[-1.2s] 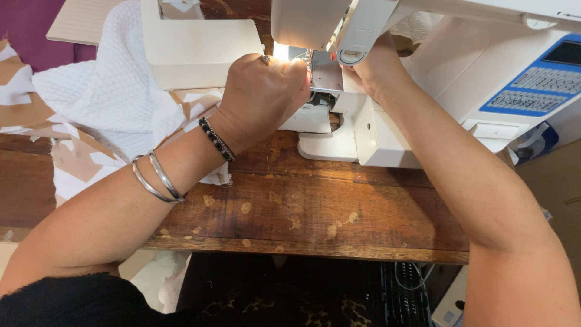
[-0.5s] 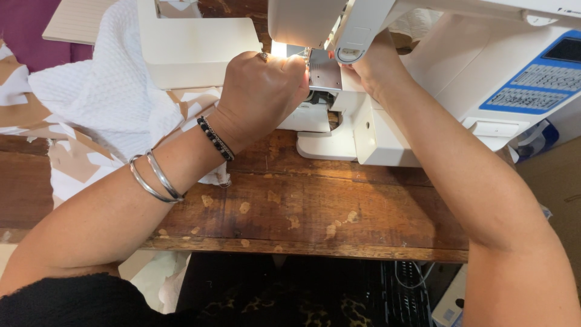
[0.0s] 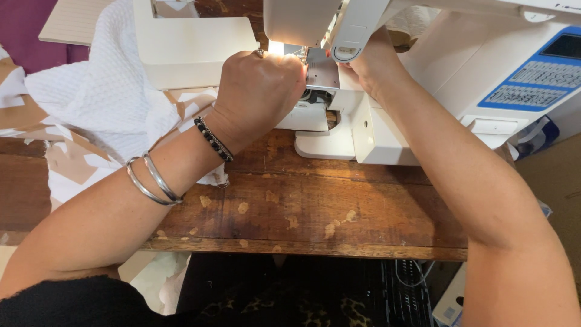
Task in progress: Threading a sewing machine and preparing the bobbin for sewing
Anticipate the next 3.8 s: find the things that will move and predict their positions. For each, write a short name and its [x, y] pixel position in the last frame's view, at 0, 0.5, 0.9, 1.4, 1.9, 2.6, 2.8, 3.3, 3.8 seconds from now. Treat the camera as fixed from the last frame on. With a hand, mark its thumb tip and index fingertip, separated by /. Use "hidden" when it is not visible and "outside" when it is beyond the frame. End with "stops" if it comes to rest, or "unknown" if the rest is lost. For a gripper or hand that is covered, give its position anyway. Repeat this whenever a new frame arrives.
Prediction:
thin white sewing thread: [305, 63] [309, 65] [300, 67] [302, 63] [292, 58] [298, 58] [318, 62] [307, 71] [317, 56]
left hand: [292, 64]/[277, 93] [303, 69]/[294, 80] [307, 83]/[301, 67] [300, 81]/[296, 65] [284, 61]/[273, 67] [300, 100]/[283, 70] [292, 101]/[264, 83] [279, 105]/[281, 65] [270, 104]/[275, 65]
right hand: [340, 52]/[323, 55] [323, 67]/[322, 58] [305, 70]/[316, 57] [307, 65]/[319, 61] [353, 38]/[367, 34] [354, 7]/[349, 12] outside/[332, 3] [322, 82]/[316, 75] [353, 56]/[323, 47]

